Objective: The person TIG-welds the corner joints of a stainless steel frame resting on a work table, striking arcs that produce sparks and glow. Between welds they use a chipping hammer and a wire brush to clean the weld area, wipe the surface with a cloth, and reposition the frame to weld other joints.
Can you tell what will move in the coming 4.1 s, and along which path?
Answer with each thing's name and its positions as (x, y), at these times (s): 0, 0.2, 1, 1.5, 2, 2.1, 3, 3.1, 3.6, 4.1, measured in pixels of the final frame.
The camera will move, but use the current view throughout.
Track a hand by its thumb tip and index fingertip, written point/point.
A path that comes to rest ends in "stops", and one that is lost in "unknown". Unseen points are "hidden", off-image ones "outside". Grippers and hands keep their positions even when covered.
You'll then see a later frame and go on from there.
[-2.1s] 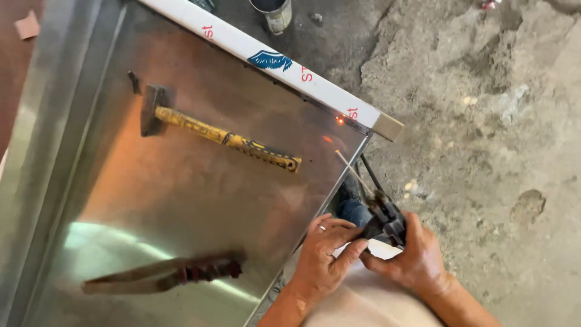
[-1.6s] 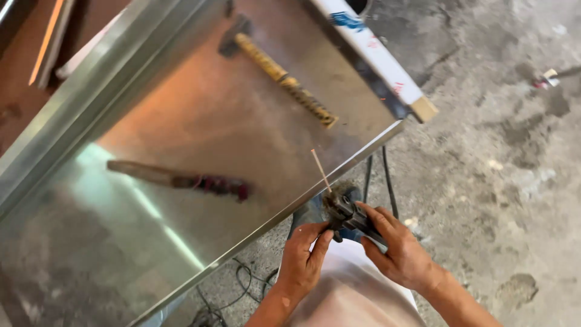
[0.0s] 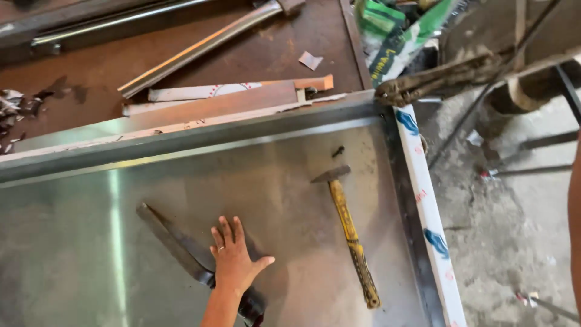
black welding electrode holder: hidden hidden (307, 57) outside stops
yellow-handled hammer: (350, 232) (350, 232) (350, 232) (353, 204) outside outside outside outside outside outside
flat metal bar with purple cloth-wrapped handle: (198, 265) (198, 265) (198, 265) (198, 265) (232, 215) (270, 193) outside outside outside outside
left hand: (271, 255)/(231, 214) (274, 259)/(233, 218) (276, 252)/(232, 213) (266, 258)/(244, 220) (283, 244)/(286, 229) (301, 218)/(298, 200) outside outside outside outside

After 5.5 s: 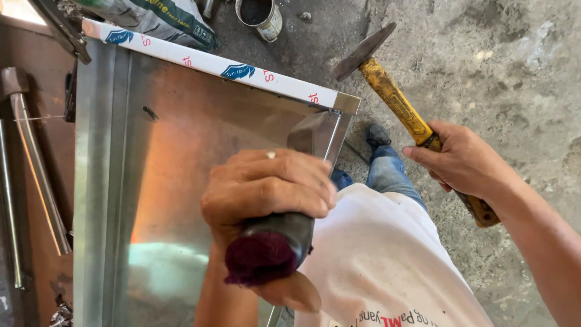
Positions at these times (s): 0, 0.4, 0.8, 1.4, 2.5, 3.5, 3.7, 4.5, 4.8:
yellow-handled hammer: (417, 129) (413, 129) (400, 144) (395, 139) (435, 117) (455, 84) (406, 123) (420, 90) (403, 89)
flat metal bar with purple cloth-wrapped handle: (286, 218) (265, 193) (271, 182) (273, 185) (294, 192) (277, 179) (280, 178) (248, 181) (246, 180)
left hand: (305, 285)/(304, 204) (260, 261)/(271, 202) (257, 225)/(273, 191) (253, 248)/(268, 206) (284, 281)/(302, 222) (248, 242)/(268, 203) (250, 239)/(270, 200) (166, 267)/(211, 216) (184, 253)/(219, 208)
right hand: (400, 149)/(419, 157) (400, 150)/(419, 158) (401, 151)/(414, 152) (395, 153)/(409, 155) (422, 158)/(438, 161) (431, 121)/(441, 125) (408, 149)/(425, 150) (404, 127)/(420, 130) (395, 121)/(408, 123)

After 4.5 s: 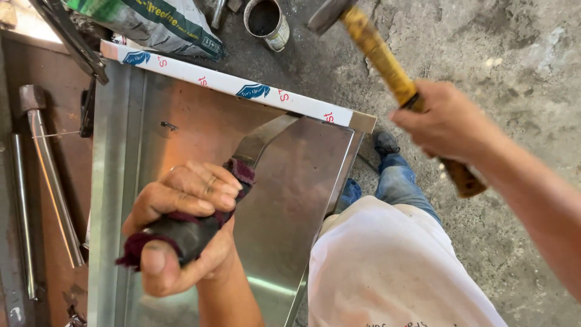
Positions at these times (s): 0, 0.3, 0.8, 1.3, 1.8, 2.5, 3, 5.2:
yellow-handled hammer: (401, 86) (385, 86) (396, 95) (396, 107) (394, 96) (377, 104) (366, 112) (201, 145)
flat metal bar with purple cloth-wrapped handle: (236, 177) (234, 176) (232, 214) (241, 178) (219, 115) (192, 121) (171, 124) hidden
left hand: (154, 252)/(199, 208) (169, 238)/(205, 200) (201, 272)/(190, 233) (153, 178)/(128, 148) (148, 65)/(155, 92) (178, 69)/(157, 98) (160, 81)/(135, 108) (166, 162)/(154, 169)
right hand: (388, 122)/(404, 125) (380, 117)/(393, 119) (380, 123)/(404, 131) (377, 133)/(399, 142) (383, 128)/(404, 132) (370, 139)/(384, 140) (365, 145)/(378, 146) (211, 181)/(217, 174)

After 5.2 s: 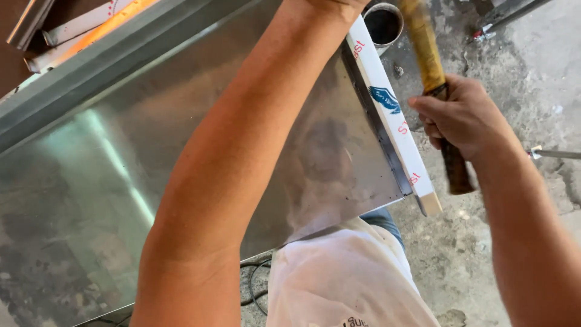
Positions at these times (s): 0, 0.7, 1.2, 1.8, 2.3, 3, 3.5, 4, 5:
yellow-handled hammer: (432, 73) (436, 44) (440, 214) (323, 215) (478, 189) stops
flat metal bar with purple cloth-wrapped handle: hidden hidden (501, 84) (190, 225) (236, 208) stops
right hand: (408, 102)/(419, 108) (413, 72)/(425, 76) (412, 181)/(419, 189) (316, 228)/(328, 225) (401, 308)/(401, 302) outside (498, 303)/(491, 300) (464, 77)/(489, 55) (508, 171)/(506, 165)

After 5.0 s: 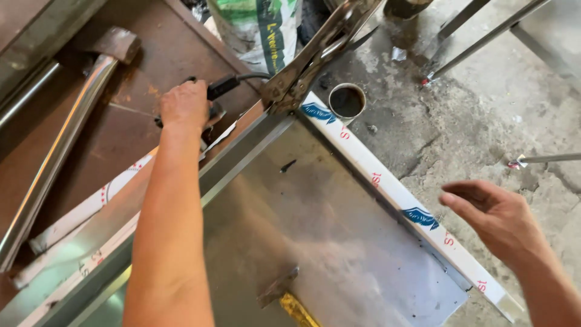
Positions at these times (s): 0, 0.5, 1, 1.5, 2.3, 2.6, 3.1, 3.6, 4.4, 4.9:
black welding electrode holder: (195, 102) (369, 143) outside outside (501, 293) (495, 292) (492, 289) (492, 286) (482, 271) (478, 265)
right hand: (455, 201)/(451, 191) outside outside outside (485, 324)/(488, 326) (483, 323)/(487, 321) (481, 320)/(485, 316) (484, 316)/(485, 311) (475, 299)/(475, 297) (473, 292)/(471, 286)

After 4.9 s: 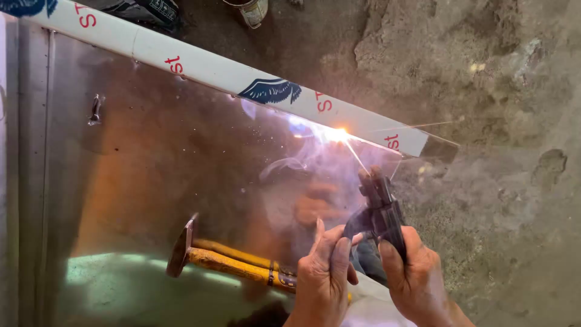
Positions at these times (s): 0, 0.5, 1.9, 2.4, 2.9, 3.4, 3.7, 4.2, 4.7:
black welding electrode holder: (384, 216) (368, 209) (365, 198) (357, 199) (351, 193) (351, 188) (339, 176) (329, 170) (329, 168)
left hand: (347, 244)/(352, 232) (328, 241)/(335, 228) (324, 233)/(333, 218) (317, 236)/(324, 220) (311, 228)/(316, 217) (310, 229)/(316, 216) (300, 227)/(305, 213) (292, 220)/(293, 209) (290, 214)/(293, 204)
right hand: (385, 244)/(385, 236) (374, 240)/(380, 243) (372, 231)/(375, 228) (365, 231)/(373, 231) (360, 223)/(367, 227) (366, 219)/(365, 217) (359, 207)/(371, 206) (351, 195)/(365, 204) (349, 191)/(356, 195)

